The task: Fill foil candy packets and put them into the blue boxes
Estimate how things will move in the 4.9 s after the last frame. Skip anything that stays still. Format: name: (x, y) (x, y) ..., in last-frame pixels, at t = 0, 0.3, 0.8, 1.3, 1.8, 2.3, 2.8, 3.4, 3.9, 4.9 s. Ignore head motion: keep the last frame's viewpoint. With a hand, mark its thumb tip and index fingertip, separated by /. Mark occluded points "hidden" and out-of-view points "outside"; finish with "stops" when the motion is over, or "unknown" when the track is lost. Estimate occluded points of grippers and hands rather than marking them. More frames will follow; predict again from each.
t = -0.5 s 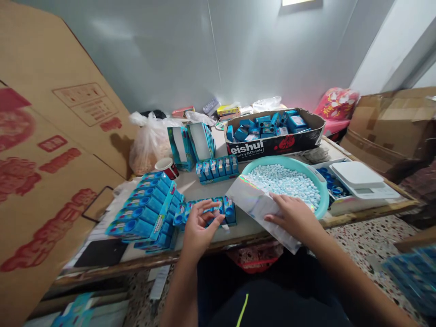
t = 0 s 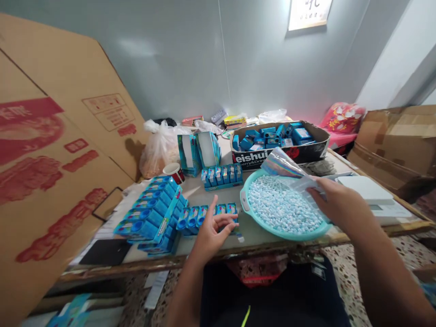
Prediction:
holographic sticker sheet: (292, 174) (283, 190) (283, 190) (283, 190) (283, 190) (283, 190) (283, 190) (283, 190) (280, 183) (283, 180)
small holographic sticker: (239, 235) (238, 250) (238, 251) (239, 252) (234, 217) (234, 232) (231, 221) (232, 219) (233, 210) (233, 210)
left hand: (233, 223)/(214, 199) (237, 243)/(211, 210) (236, 276)/(212, 233) (244, 247)/(247, 254) (241, 237)/(242, 239) (239, 235)/(243, 242) (236, 229)/(240, 236) (237, 227)/(240, 235) (238, 245)/(241, 259) (275, 184)/(277, 184)
right hand: (309, 191)/(306, 182) (251, 220)/(243, 205) (231, 265)/(226, 271) (239, 238)/(240, 245) (238, 207)/(238, 213) (234, 222)/(235, 228) (232, 211)/(231, 214) (233, 211)/(231, 198) (284, 192)/(285, 178) (293, 193)/(296, 182)

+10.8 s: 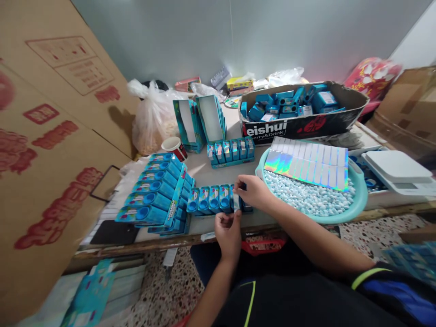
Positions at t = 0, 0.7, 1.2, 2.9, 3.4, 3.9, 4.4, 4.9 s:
holographic sticker sheet: (308, 163) (301, 143) (294, 146) hidden hidden (292, 147) (306, 150) (298, 148)
small holographic sticker: (236, 202) hidden hidden hidden hidden (237, 193) stops
right hand: (236, 190)/(237, 192) (295, 153)/(292, 146) (326, 176)/(333, 162) unknown

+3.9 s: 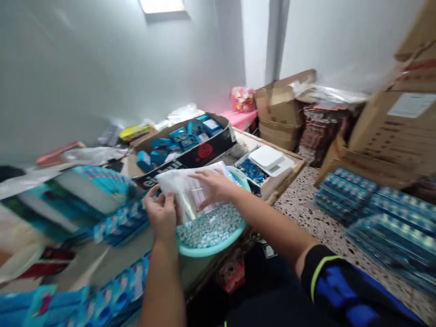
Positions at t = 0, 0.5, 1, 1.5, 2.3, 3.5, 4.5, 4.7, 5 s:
holographic sticker sheet: (194, 189) (201, 188) (188, 194) (190, 197) (223, 214) (210, 205) (192, 217) stops
left hand: (172, 189)/(156, 186) (191, 200)/(177, 182) (185, 206)/(176, 192) (183, 222)/(167, 227) (184, 227)/(175, 220) (196, 266)/(195, 269) outside outside/(85, 326) outside/(124, 315)
right hand: (199, 208)/(187, 176) (197, 218)/(178, 185) (195, 221)/(179, 177) (196, 197)/(189, 196) (212, 233)/(201, 222) (207, 206)/(204, 210) outside outside outside

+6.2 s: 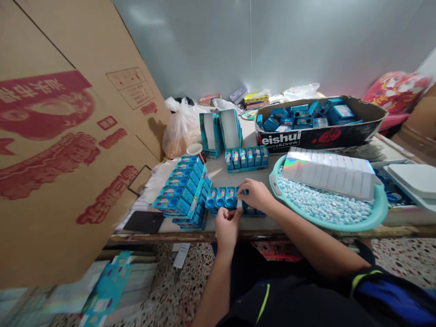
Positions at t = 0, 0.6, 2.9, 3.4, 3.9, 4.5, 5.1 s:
holographic sticker sheet: (329, 174) (339, 164) (323, 176) (326, 177) (329, 178) stops
small holographic sticker: hidden hidden hidden hidden (220, 216) (225, 223) (236, 211)
left hand: (242, 208)/(227, 219) (260, 207)/(252, 224) (310, 178)/(302, 178) unknown
right hand: (240, 195)/(237, 196) (317, 170)/(311, 160) unknown

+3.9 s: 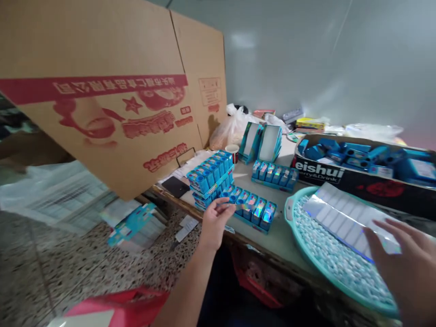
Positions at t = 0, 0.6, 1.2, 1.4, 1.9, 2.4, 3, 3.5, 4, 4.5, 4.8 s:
holographic sticker sheet: (351, 218) (351, 218) (351, 218) (351, 218) (351, 218) (351, 218) (351, 218) (356, 213) (361, 214) stops
small holographic sticker: (228, 206) (230, 215) (243, 211) (244, 207) (245, 206) (243, 202) (243, 201) (233, 190) stops
left hand: (236, 206)/(229, 202) (219, 210)/(222, 196) (239, 213)/(240, 206) (240, 209)/(242, 210) (241, 206)/(234, 210) (240, 203)/(233, 208) (239, 205)/(231, 213) (311, 207)/(306, 209) (319, 197)/(324, 197) (322, 198)/(324, 199) (320, 194)/(323, 187)
right hand: (355, 227)/(354, 215) (230, 217)/(226, 214) (236, 201)/(237, 204) (237, 198)/(238, 201) (243, 195)/(244, 196) (245, 193)/(244, 194) (246, 193)/(247, 189) (379, 226)/(384, 219) (378, 235)/(378, 228) (377, 234)/(377, 228) (376, 233)/(383, 227)

